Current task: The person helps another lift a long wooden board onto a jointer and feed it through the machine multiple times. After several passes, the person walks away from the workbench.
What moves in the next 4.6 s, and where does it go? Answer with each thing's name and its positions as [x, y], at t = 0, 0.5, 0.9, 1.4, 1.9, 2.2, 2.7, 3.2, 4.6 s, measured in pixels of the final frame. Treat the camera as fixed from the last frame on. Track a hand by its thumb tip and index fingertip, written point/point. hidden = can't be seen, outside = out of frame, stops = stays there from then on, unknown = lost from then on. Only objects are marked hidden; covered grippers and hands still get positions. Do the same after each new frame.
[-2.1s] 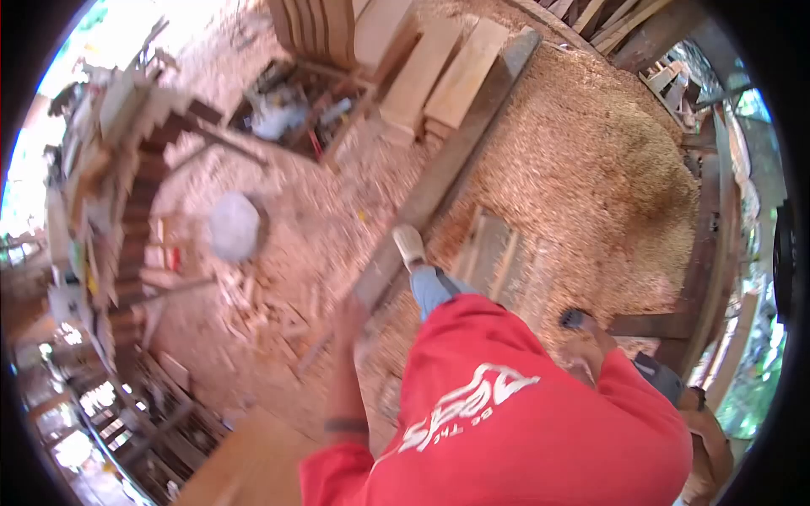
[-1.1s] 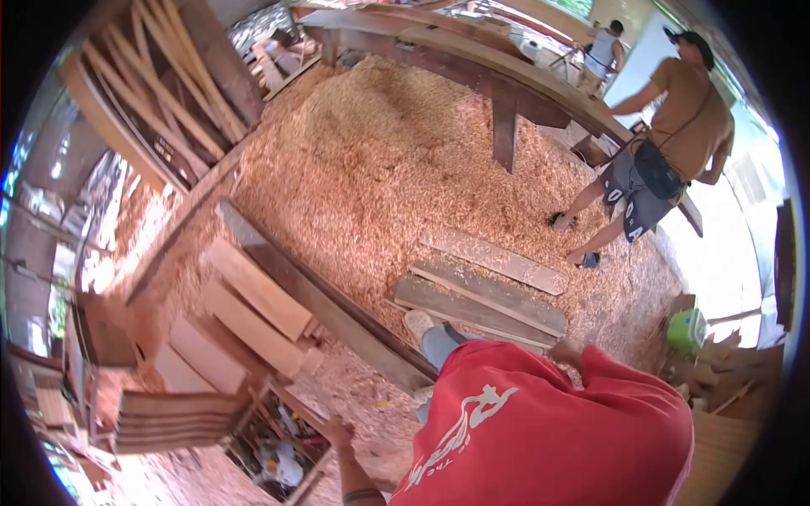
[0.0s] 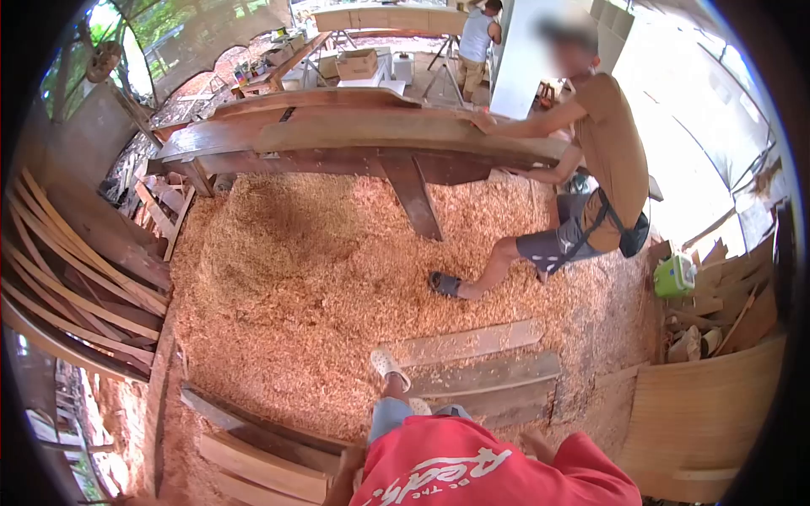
left hand: [367, 455]/[362, 454] [339, 374]/[340, 378] [341, 334]/[342, 340] [356, 349]/[351, 353] [360, 332]/[359, 334] [362, 363]/[357, 365] [357, 353]/[355, 352] [354, 350]/[354, 348] [354, 334]/[355, 340]
right hand: [516, 431]/[519, 435] [463, 337]/[466, 334] [472, 326]/[477, 326] [474, 358]/[476, 354] [475, 359]/[480, 356] [474, 352]/[477, 350] stops

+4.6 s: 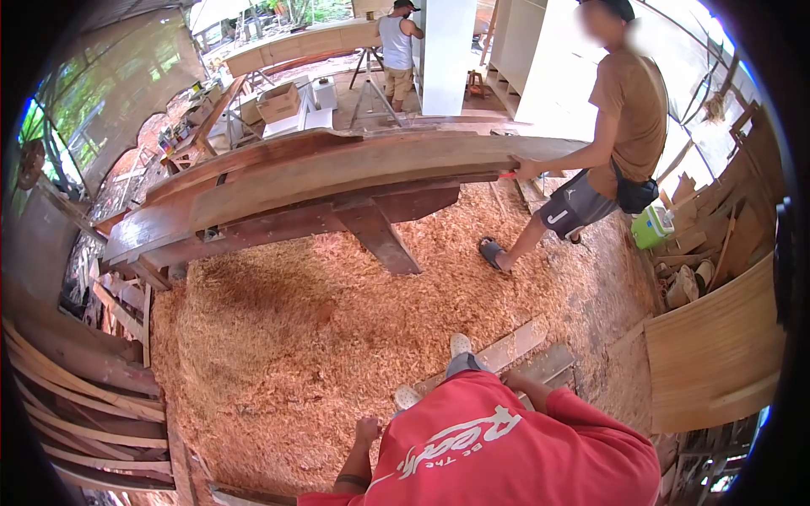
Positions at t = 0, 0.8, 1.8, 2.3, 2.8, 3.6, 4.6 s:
long grey-brown wooden board: [399, 161] [399, 161] [399, 161] [398, 154] [386, 164] [390, 163] [319, 172]
left hand: [376, 418]/[379, 423] [379, 414]/[382, 419] [369, 260]/[362, 260] [338, 150]/[323, 137] [321, 155]/[309, 145] [345, 154]/[332, 141] [279, 160]/[270, 154]
right hand: [500, 389]/[502, 389] [503, 388]/[504, 387] [437, 223]/[442, 211] [409, 154]/[424, 139] [378, 159]/[387, 137] unknown

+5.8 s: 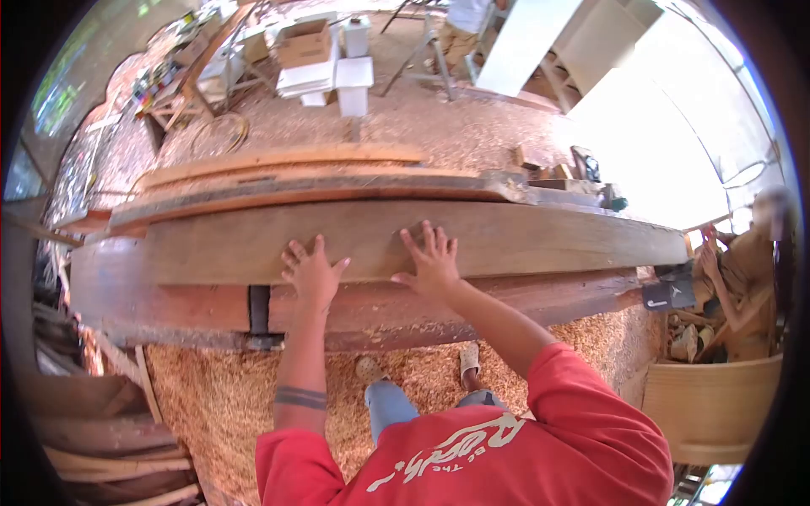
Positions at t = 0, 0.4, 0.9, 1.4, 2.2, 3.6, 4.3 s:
long grey-brown wooden board: [399, 239] [426, 231] [500, 240] [521, 235] [571, 233] [594, 238] [601, 245]
left hand: [346, 261]/[317, 238] [348, 265]/[320, 238] [352, 268]/[325, 240] [370, 269]/[342, 241] [562, 276]/[557, 249] unknown
right hand: [399, 275]/[409, 231] [403, 277]/[415, 232] [412, 282]/[425, 235] [468, 278]/[486, 238] [602, 276]/[616, 251] stops

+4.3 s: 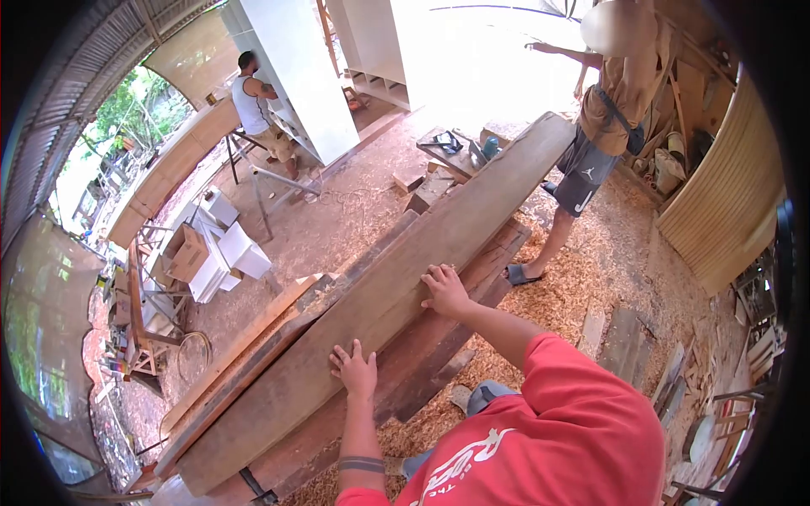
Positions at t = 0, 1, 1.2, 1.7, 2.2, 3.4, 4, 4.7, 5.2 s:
long grey-brown wooden board: [392, 293] [316, 348] [292, 374] [257, 408] [230, 467] [254, 412] stops
left hand: [374, 355]/[355, 342] [328, 380]/[316, 371] [307, 397]/[296, 389] [274, 425]/[262, 421] [291, 500]/[285, 497] outside outside [409, 496]/[420, 493] [416, 497]/[421, 497]
right hand: [426, 303]/[426, 276] [384, 338]/[380, 310] [365, 358]/[358, 330] [319, 406]/[310, 377] [295, 434]/[283, 409] [355, 405]/[341, 390] [506, 399]/[514, 401] [435, 386]/[432, 415] [413, 401]/[409, 430]

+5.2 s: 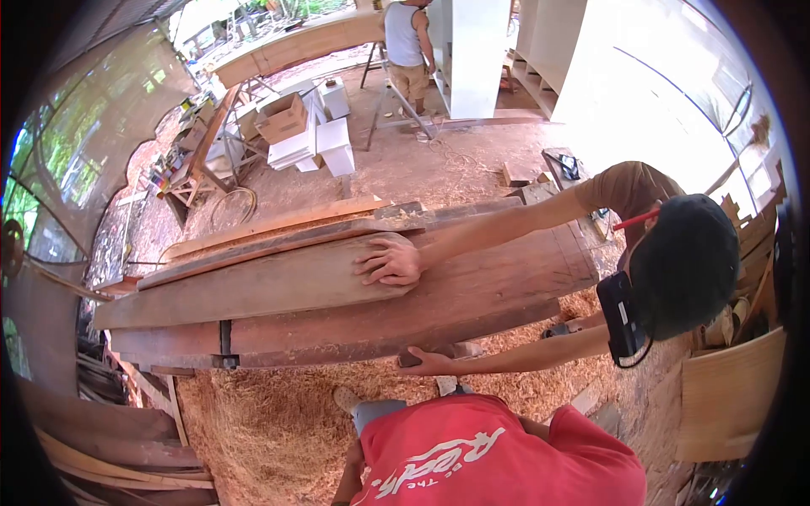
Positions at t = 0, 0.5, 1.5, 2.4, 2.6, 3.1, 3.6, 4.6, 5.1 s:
left hand: [365, 438]/[367, 441] [338, 429]/[341, 432] [299, 456]/[304, 458] [346, 496]/[343, 495] [343, 492]/[342, 494] [341, 495]/[342, 497] [340, 494]/[343, 497] outside outside
right hand: [425, 352]/[404, 375] [524, 407]/[527, 412] [449, 456]/[451, 456] [445, 462]/[446, 463] [447, 462]/[448, 464] [444, 459]/[444, 461] [446, 460]/[447, 460] [449, 474]/[450, 473] [427, 487]/[430, 484]

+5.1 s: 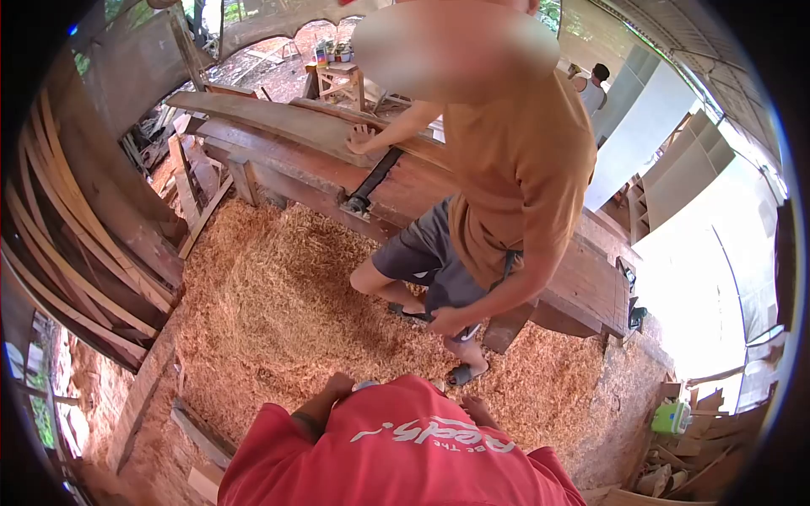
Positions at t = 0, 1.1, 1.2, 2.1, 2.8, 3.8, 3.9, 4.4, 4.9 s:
left hand: [350, 391]/[346, 388] [335, 408]/[331, 405] [335, 409]/[331, 406] [337, 421]/[333, 418] [321, 415]/[320, 413] [304, 447]/[301, 447] [303, 445]/[298, 443] [218, 396]/[222, 397] [230, 401]/[232, 404]
right hand: [463, 398]/[461, 400] [451, 405]/[449, 411] [450, 405]/[449, 411] [447, 411]/[448, 415] [454, 419]/[455, 424] [386, 373]/[389, 382] [381, 373]/[386, 379] [311, 351]/[318, 350] [316, 356]/[324, 355]

